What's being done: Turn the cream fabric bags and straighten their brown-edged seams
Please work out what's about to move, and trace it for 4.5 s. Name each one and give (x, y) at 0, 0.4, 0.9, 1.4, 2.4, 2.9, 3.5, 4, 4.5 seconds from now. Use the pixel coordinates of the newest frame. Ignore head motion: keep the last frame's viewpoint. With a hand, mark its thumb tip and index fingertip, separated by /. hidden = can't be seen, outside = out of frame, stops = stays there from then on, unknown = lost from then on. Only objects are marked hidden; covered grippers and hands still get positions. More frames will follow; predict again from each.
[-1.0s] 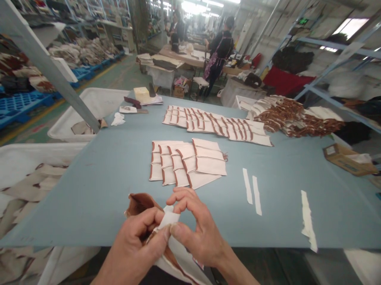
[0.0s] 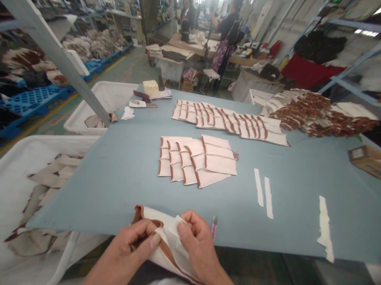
cream fabric bag with brown lining: (166, 245) (176, 219) (175, 224) (174, 224) (168, 210) (170, 220) (174, 219) (177, 218) (175, 221)
left hand: (160, 232)/(148, 254) (173, 203)/(172, 227) (177, 200)/(161, 225) (175, 201)/(158, 226) (172, 211)/(178, 222) (168, 199)/(170, 213) (172, 202)/(178, 219) (167, 199)/(180, 210) (167, 208)/(186, 205)
right hand: (178, 220)/(180, 232) (202, 222)/(210, 242) (189, 207)/(193, 222) (186, 207)/(189, 221) (181, 204)/(185, 208) (173, 191)/(182, 198) (176, 211)/(184, 201) (180, 208)/(189, 209) (179, 207)/(183, 209)

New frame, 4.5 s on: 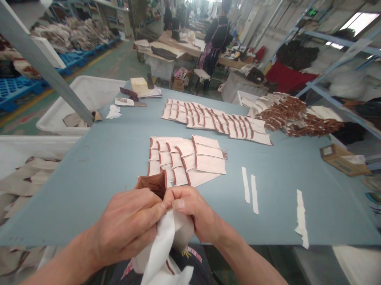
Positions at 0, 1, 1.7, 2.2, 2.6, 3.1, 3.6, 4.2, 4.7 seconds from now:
cream fabric bag with brown lining: (162, 230) (160, 243) (169, 254) (164, 241) (166, 245) (172, 238) (178, 273) (175, 268) (170, 278)
left hand: (154, 216)/(173, 212) (168, 235)/(145, 238) (172, 259)/(139, 278) unknown
right hand: (166, 214)/(170, 216) (182, 229)/(180, 235) (168, 266)/(186, 279) outside outside (172, 277)/(190, 267) (207, 214)/(222, 227) (198, 199)/(205, 207) (183, 231)/(189, 225)

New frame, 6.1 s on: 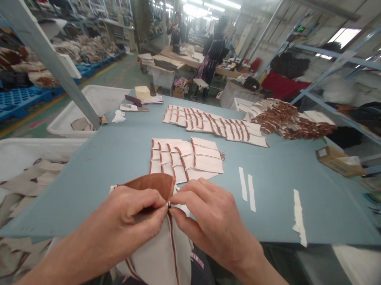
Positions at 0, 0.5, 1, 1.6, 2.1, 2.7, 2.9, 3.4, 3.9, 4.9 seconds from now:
cream fabric bag with brown lining: (160, 236) (165, 240) (157, 246) (157, 252) (164, 250) (169, 247) (169, 245) (170, 244) (170, 236) (177, 248)
left hand: (161, 206)/(157, 228) (167, 207)/(165, 226) (166, 213)/(156, 231) (157, 215)/(146, 236) (165, 215)/(155, 237) (165, 222)/(145, 239) (159, 220)/(145, 235) (158, 210)/(154, 219) (156, 207)/(152, 223) (164, 208)/(158, 221)
right hand: (174, 202)/(173, 210) (182, 206)/(178, 215) (176, 212)/(174, 220) (165, 212)/(166, 222) (175, 208)/(178, 225) (177, 227)/(178, 228) (176, 223)/(179, 226) (180, 206)/(187, 217) (171, 217)/(173, 215) (179, 211)/(178, 220)

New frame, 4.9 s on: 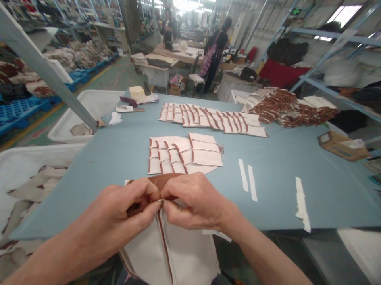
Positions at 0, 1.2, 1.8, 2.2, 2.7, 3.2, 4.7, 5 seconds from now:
cream fabric bag with brown lining: (168, 236) (170, 241) (177, 243) (172, 246) (171, 243) (170, 244) (157, 239) (154, 240)
left hand: (155, 199)/(150, 212) (143, 210)/(153, 224) (154, 216)/(158, 225) (155, 215)/(144, 240) (159, 210)/(154, 235) (161, 211)/(150, 233) (152, 211)/(147, 220) (148, 209)/(141, 221)
right hand: (170, 202)/(170, 210) (172, 215)/(172, 216) (179, 217)/(177, 223) (182, 221)/(178, 230) (184, 216)/(177, 222) (160, 219)/(178, 224) (178, 189)/(179, 199) (178, 188)/(178, 198)

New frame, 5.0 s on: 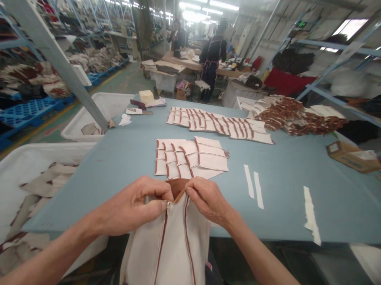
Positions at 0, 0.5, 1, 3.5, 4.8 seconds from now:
cream fabric bag with brown lining: (168, 235) (163, 237) (155, 236) (176, 221) (176, 221)
left hand: (165, 204)/(158, 215) (162, 209)/(155, 222) (154, 201)/(151, 211) unknown
right hand: (188, 188)/(189, 198) (171, 218)/(177, 218) (174, 199)/(173, 211) (184, 195)/(185, 200) (183, 199)/(182, 207)

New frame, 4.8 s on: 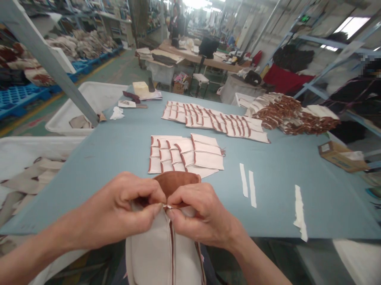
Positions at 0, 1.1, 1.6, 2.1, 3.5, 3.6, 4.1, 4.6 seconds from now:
cream fabric bag with brown lining: (165, 236) (165, 240) (161, 241) (159, 238) (169, 237) (169, 241) (180, 229) (172, 223)
left hand: (156, 201)/(154, 219) (157, 207)/(160, 224) (152, 216)/(161, 225) (151, 212)/(164, 214) (185, 214)/(153, 223) (183, 215)/(152, 220) (179, 236)/(171, 275) (169, 230)/(156, 262)
right hand: (174, 210)/(172, 219) (177, 214)/(177, 223) (173, 215)/(174, 218) (168, 215)/(170, 217) (179, 218)/(179, 227) (179, 219)/(173, 227) (190, 244)/(187, 254) (187, 241)/(192, 253)

